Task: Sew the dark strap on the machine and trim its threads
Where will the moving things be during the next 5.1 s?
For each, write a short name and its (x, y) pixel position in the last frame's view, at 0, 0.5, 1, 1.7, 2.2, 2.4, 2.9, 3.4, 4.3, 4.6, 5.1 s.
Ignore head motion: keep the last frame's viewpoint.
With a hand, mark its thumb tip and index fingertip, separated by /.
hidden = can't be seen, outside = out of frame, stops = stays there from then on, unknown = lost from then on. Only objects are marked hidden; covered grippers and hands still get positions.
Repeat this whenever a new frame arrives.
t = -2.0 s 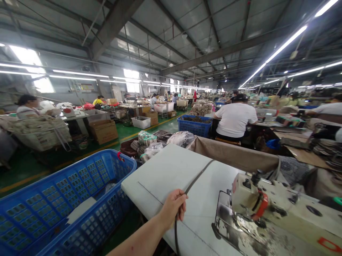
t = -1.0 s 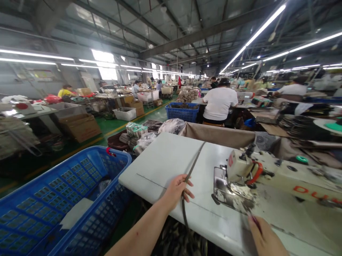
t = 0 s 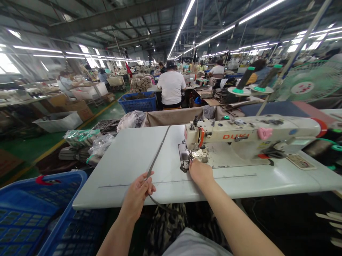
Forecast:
dark strap: (148, 175) (151, 174) (154, 181) (162, 181) (164, 180) (156, 182) (157, 184) (159, 185) (163, 186) (164, 186) (168, 185)
pink-handled thread snips: (191, 159) (189, 162) (187, 182) (174, 183) (172, 179) (176, 176) (172, 183) (173, 185) (175, 181) (178, 185) (180, 181)
left hand: (152, 176)/(153, 171) (154, 176)/(155, 171) (163, 181)/(160, 175) (169, 185)/(167, 179) (171, 187)/(169, 180) (165, 185)/(160, 180) (158, 186)/(162, 185) (161, 190)/(166, 186) (166, 191)/(173, 182) stops
right hand: (192, 162)/(195, 165) (190, 164)/(191, 166) (189, 180)/(189, 186) (172, 183)/(174, 188) (173, 179)/(175, 183) (175, 178)/(178, 183) (170, 184)/(174, 190) (171, 186)/(174, 191) (174, 182)/(179, 193) (172, 188)/(172, 185) (171, 180)/(172, 185)

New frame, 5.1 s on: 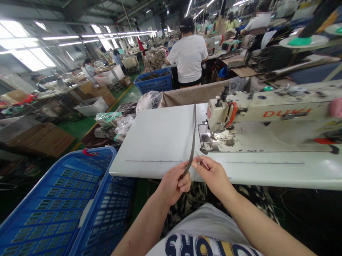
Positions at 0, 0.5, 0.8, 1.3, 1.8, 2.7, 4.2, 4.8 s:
dark strap: (188, 166) (182, 163) (185, 164) (186, 163) (201, 162) (216, 148) (214, 142) (215, 143)
pink-handled thread snips: (203, 164) (196, 165) (192, 164) (208, 166) (212, 183) (226, 162) (219, 156) (219, 155)
left hand: (189, 171)/(195, 165) (185, 166)/(192, 155) (187, 167)/(194, 157) (186, 161)/(193, 160) (202, 157)/(198, 159) (194, 150)/(187, 139) (213, 150)/(213, 139) (213, 149)/(213, 139)
right hand: (192, 162)/(193, 166) (195, 165)/(197, 172) (193, 164)/(195, 171) (202, 163)/(210, 175) (202, 181)/(202, 185) (224, 162)/(220, 154) (218, 155)/(216, 147) (218, 155)/(216, 146)

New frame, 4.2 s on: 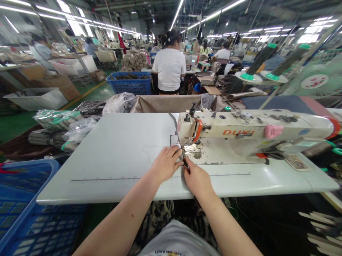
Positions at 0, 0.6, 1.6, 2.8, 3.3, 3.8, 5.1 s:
dark strap: (183, 154) (184, 154) (185, 159) (184, 159) (187, 155) (186, 156) (160, 169)
pink-handled thread snips: (186, 168) (186, 168) (188, 189) (185, 178) (184, 174) (192, 188) (186, 171)
left hand: (182, 162)/(182, 150) (182, 161)/(182, 150) (180, 161)/(182, 152) (176, 140)/(176, 137) unknown
right hand: (186, 167)/(185, 158) (185, 167)/(185, 158) (190, 186)/(188, 173) (188, 183)/(189, 168) (187, 178)/(188, 168) (191, 188)/(190, 172) (188, 172)/(186, 162)

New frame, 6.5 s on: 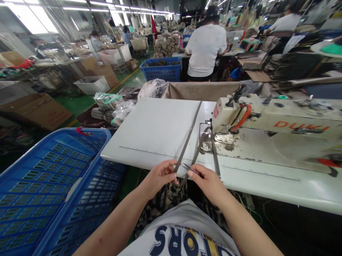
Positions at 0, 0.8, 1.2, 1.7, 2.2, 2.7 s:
dark strap: (179, 178) (178, 185) (178, 183) (178, 184) (180, 184) (183, 185)
pink-handled thread snips: (191, 170) (189, 169) (186, 171) (189, 167) (201, 167) (267, 153)
left hand: (179, 174)/(179, 165) (179, 173)/(173, 168) (178, 172)/(179, 169) (181, 175)/(181, 170) (181, 176)/(181, 172) (185, 186)/(183, 180)
right hand: (189, 171)/(191, 177) (188, 168)/(193, 178) (187, 170)/(190, 180) (191, 167)/(193, 178) (207, 167)/(203, 175) (260, 156)/(263, 152)

